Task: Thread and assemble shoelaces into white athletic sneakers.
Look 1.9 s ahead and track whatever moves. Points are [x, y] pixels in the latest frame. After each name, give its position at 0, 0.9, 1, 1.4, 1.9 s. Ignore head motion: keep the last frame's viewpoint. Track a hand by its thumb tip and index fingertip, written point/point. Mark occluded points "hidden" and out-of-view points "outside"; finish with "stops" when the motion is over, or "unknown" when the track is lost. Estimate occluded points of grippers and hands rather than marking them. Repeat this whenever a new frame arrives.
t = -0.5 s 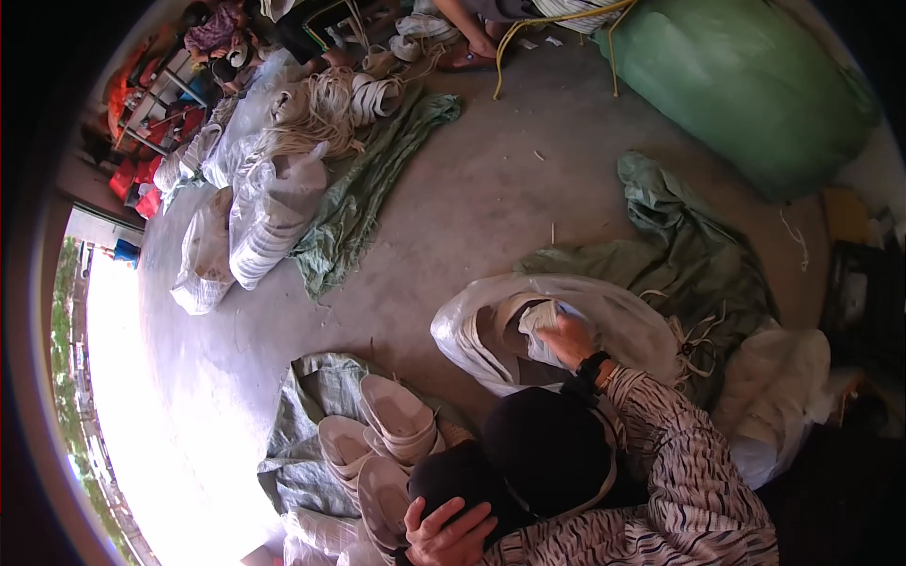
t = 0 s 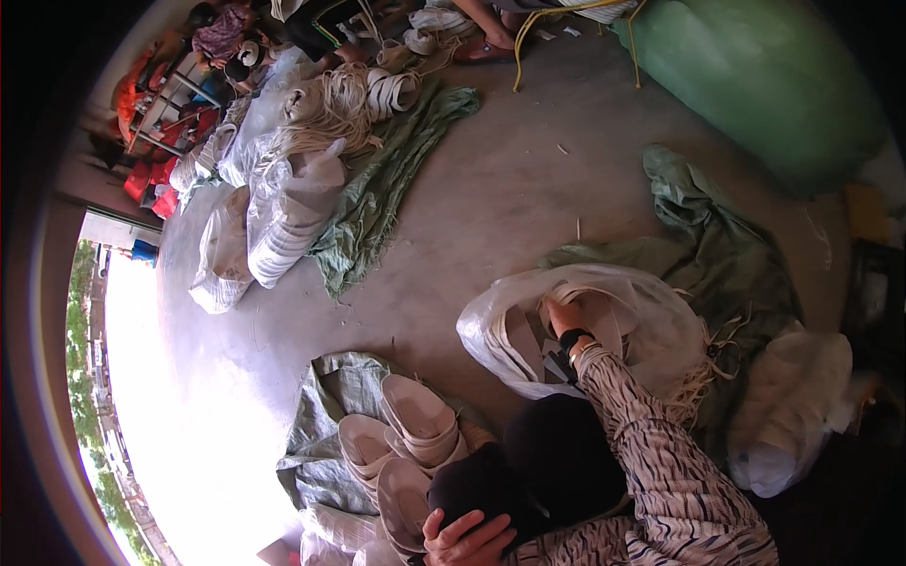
white sneaker upper with grey stripes: [563, 306] outside outside [520, 488] [491, 459]
second white sneaker upper with grey stripes: hidden hidden hidden [544, 548] [521, 527]
left hand: [494, 545]/[511, 531] [430, 547]/[427, 482] outside/[483, 514] [442, 526]/[461, 497] [464, 505]/[459, 467]
right hand: [545, 298]/[557, 298] [715, 533]/[663, 524] outside/[595, 538] [597, 382]/[554, 394] [566, 401]/[548, 370]

